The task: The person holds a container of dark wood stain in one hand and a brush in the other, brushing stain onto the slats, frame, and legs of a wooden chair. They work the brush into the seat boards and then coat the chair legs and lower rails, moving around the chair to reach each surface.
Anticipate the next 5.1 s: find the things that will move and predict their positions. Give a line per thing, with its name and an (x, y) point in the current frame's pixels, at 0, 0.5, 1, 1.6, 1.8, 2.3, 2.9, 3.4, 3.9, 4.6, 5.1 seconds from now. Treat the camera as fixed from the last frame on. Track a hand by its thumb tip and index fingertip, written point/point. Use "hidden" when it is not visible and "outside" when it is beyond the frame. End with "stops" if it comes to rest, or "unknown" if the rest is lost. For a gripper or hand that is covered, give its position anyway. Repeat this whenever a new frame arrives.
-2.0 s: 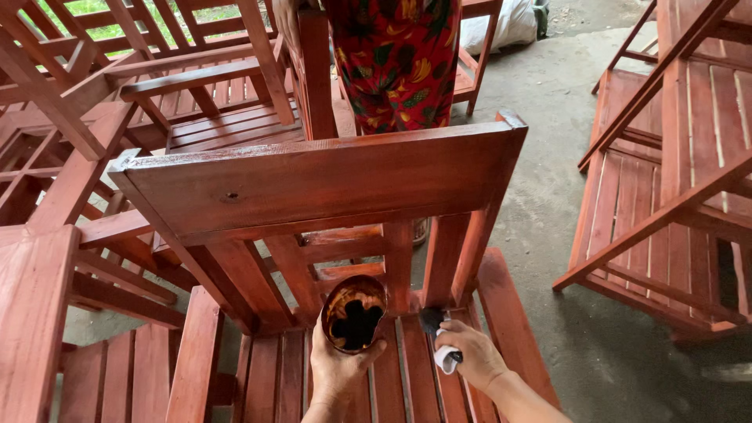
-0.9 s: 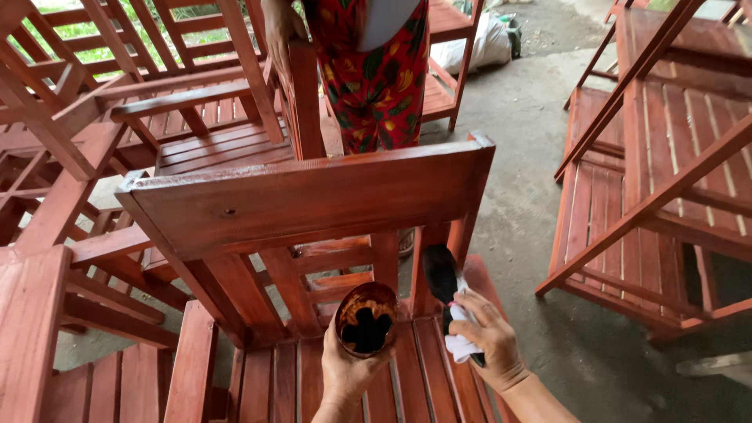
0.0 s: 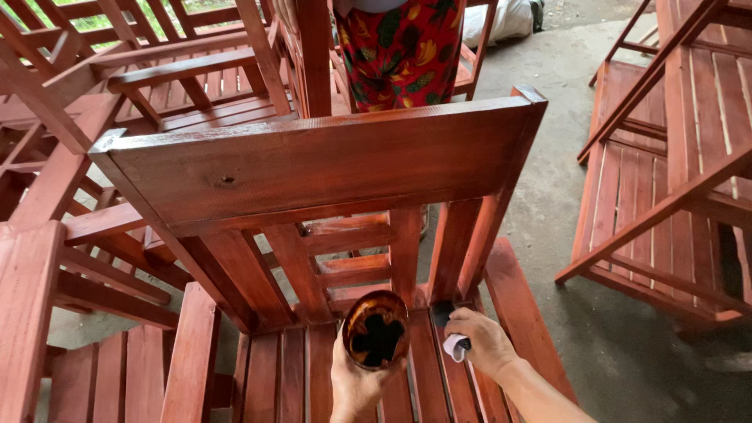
plastic cup of dark wood stain: (376, 330) (373, 316) (369, 310) (362, 323) (362, 329) (347, 329) (348, 314) (331, 331) (319, 339) (292, 341) (291, 343)
black brush wrapped in white cloth: (451, 330) (472, 286) (492, 251) (443, 325) (440, 342) (422, 319) (447, 249) (430, 311) (433, 314) (368, 328) (379, 330)
left hand: (401, 355)/(354, 315) (400, 338)/(357, 305) (396, 336)/(348, 295) (391, 350)/(343, 312) (389, 355)/(342, 318) (376, 355)/(338, 319) (377, 338)/(333, 301) (360, 353)/(315, 321) (349, 362)/(312, 330) (325, 361)/(283, 337) (325, 362)/(277, 339)
right hand: (459, 345)/(448, 331) (480, 292)/(471, 288) (481, 272)/(485, 268) (446, 353)/(441, 346) (438, 366)/(437, 357) (423, 326)/(423, 324) (445, 282)/(446, 270) (437, 344)/(435, 337) (436, 334)/(433, 326) (390, 348)/(380, 353) (376, 345)/(374, 348)

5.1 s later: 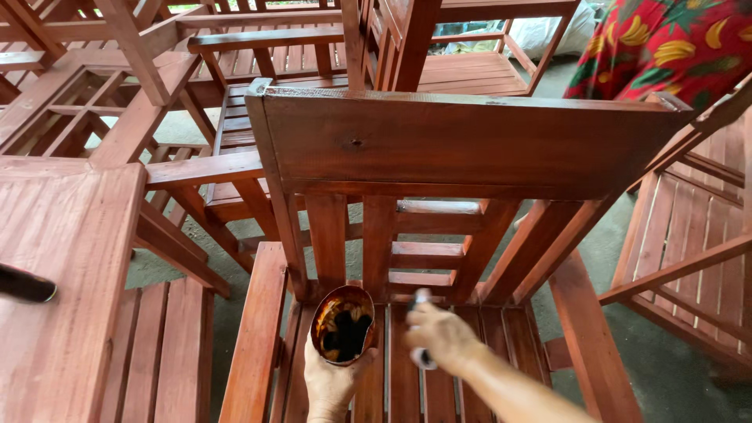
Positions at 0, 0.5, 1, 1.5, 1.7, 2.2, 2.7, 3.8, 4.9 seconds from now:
plastic cup of dark wood stain: (342, 325) (331, 325) (332, 321) (336, 319) (328, 319) (336, 317) (323, 315) (323, 330) (297, 311)
black brush wrapped in white cloth: (422, 327) (446, 329) (409, 316) (418, 311) (463, 310) (458, 311) (420, 334) (424, 334) (322, 370)
left hand: (374, 349)/(327, 320) (362, 349)/(323, 317) (361, 348)/(328, 312) (364, 346)/(326, 306) (354, 348)/(315, 311) (363, 344)/(324, 302) (352, 343)/(315, 305) (351, 358)/(318, 314) (327, 339)/(291, 309)
right hand: (418, 341)/(416, 344) (447, 350)/(445, 349) (404, 332)/(406, 328) (428, 304)/(423, 298) (462, 301)/(473, 294) (451, 302)/(450, 295) (406, 345)/(410, 337) (435, 325)/(430, 320) (311, 358)/(314, 357)

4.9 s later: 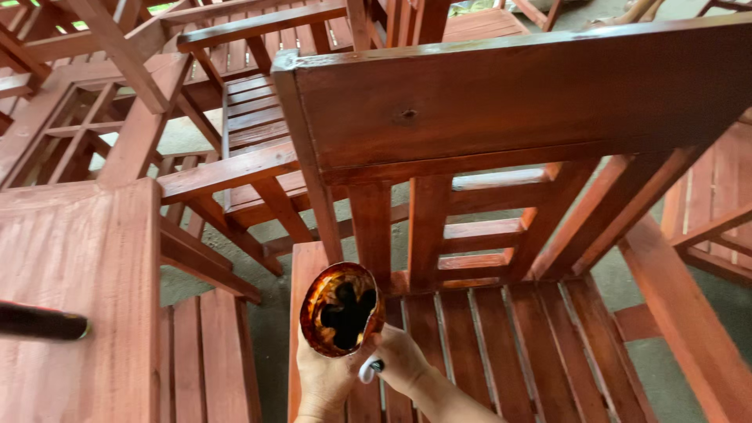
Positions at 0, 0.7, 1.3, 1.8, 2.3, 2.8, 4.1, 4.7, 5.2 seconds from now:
plastic cup of dark wood stain: (340, 309) (388, 313) (428, 311) (439, 312) (465, 340) (509, 378) (425, 352) (488, 363) (530, 389)
black brush wrapped in white cloth: (371, 365) (479, 328) (570, 313) (525, 308) (542, 376) outside (521, 290) outside outside
left hand: (377, 334)/(332, 307) (424, 341)/(381, 305) (464, 338)/(419, 303) (474, 338)/(428, 305) (505, 370)/(446, 324) (548, 422)/(485, 357) (456, 381)/(405, 339) (517, 406)/(476, 339) outside/(514, 365)
right hand: (358, 355)/(361, 353) (480, 353)/(481, 344) (567, 325)/(566, 314) (529, 322)/(524, 309) (547, 394)/(541, 383) outside (513, 292)/(519, 285) outside outside

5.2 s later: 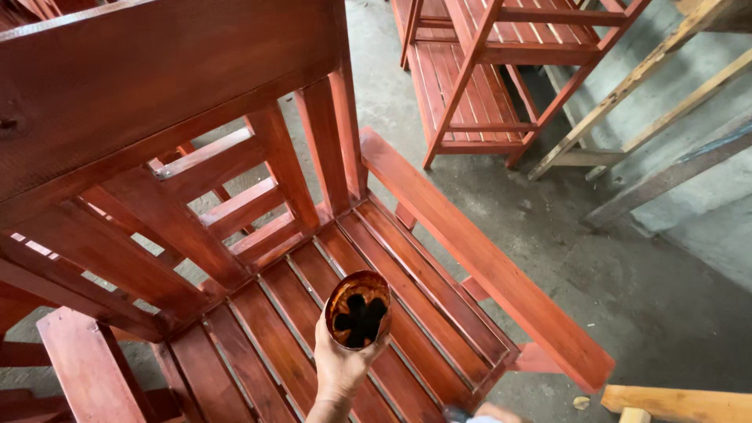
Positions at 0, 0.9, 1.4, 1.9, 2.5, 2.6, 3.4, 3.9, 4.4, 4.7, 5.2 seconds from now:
plastic cup of dark wood stain: (357, 310) (293, 327) (310, 301) (364, 295) (353, 300) (348, 299) (323, 304) (369, 293) (395, 300) (377, 300) (342, 301)
black brush wrapped in white cloth: (468, 417) (361, 226) (374, 256) (465, 370) (484, 349) (464, 322) (377, 215) (444, 310) (498, 377) (479, 343) (401, 257)
left hand: (387, 332)/(341, 300) (328, 338)/(274, 316) (342, 317)/(285, 290) (390, 317)/(342, 281) (381, 320)/(331, 285) (376, 319)/(326, 285) (348, 321)/(294, 293) (394, 316)/(344, 278) (420, 323)/(377, 281) (403, 325)/(356, 283) (367, 319)/(316, 287)
right hand: (470, 413)/(466, 400) (358, 232)/(357, 219) (371, 255)/(371, 252) (469, 372)/(467, 367) (487, 356)/(479, 343) (465, 328)/(460, 316) (372, 218)/(375, 209) (446, 310)/(442, 304) (503, 385)/(501, 374) (481, 352)/(476, 338) (403, 260)/(399, 253)

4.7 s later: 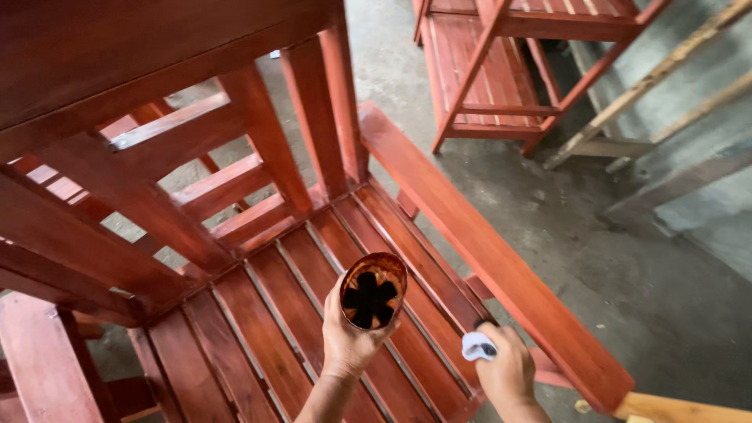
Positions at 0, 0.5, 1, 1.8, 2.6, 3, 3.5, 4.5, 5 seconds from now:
plastic cup of dark wood stain: (372, 291) (335, 289) (325, 293) (358, 286) (417, 313) (389, 319) (382, 321) (376, 330) (381, 325)
black brush wrapped in white cloth: (479, 342) (401, 245) (372, 218) (452, 323) (496, 358) (457, 375) (477, 372) (480, 351) (469, 333)
left hand: (398, 319)/(351, 271) (361, 310)/(308, 273) (350, 313)/(299, 277) (383, 312)/(337, 266) (447, 342)/(403, 293) (423, 347)/(378, 301) (417, 345)/(376, 303) (409, 352)/(358, 310) (409, 353)/(359, 304)
right hand: (481, 351)/(477, 336) (404, 248)/(400, 241) (373, 225)/(369, 223) (452, 342)/(450, 336) (487, 371)/(493, 360) (468, 365)/(476, 355) (481, 357)/(481, 356) (490, 348)/(480, 339) (470, 351)/(462, 334)

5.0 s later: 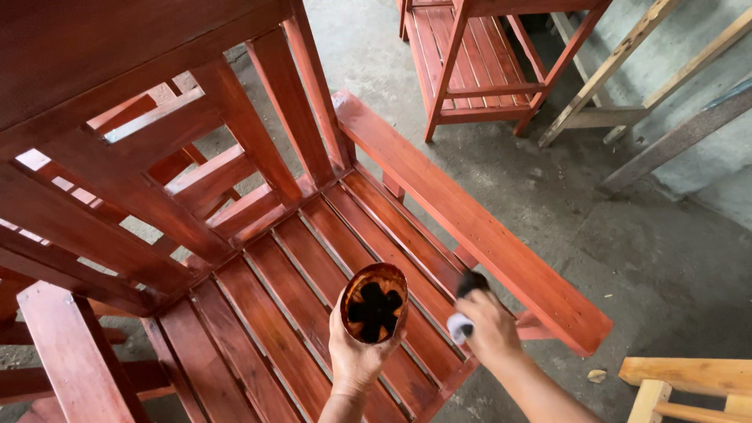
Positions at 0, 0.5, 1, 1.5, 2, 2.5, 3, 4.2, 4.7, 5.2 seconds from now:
plastic cup of dark wood stain: (375, 304) (378, 305) (375, 309) (368, 306) (374, 297) (347, 282) (322, 271) (369, 294) (368, 315) (377, 331)
black brush wrapped in white cloth: (465, 310) (457, 295) (461, 299) (471, 304) (468, 305) (415, 247) (363, 202) (490, 324) (501, 354) (459, 408)
left hand: (403, 329)/(353, 287) (410, 331)/(356, 288) (407, 334)/(354, 291) (400, 326)/(349, 290) (406, 320)/(354, 282) (375, 302)/(326, 266) (348, 289)/(301, 256) (402, 316)/(351, 278) (400, 339)/(360, 301) (408, 364)/(357, 313)
right hand: (468, 327)/(459, 311) (458, 310)/(451, 300) (467, 318)/(458, 297) (475, 326)/(468, 309) (472, 318)/(466, 302) (416, 255)/(421, 239) (369, 208)/(360, 199) (490, 338)/(488, 322) (500, 360)/(501, 352) (453, 416)/(457, 407)

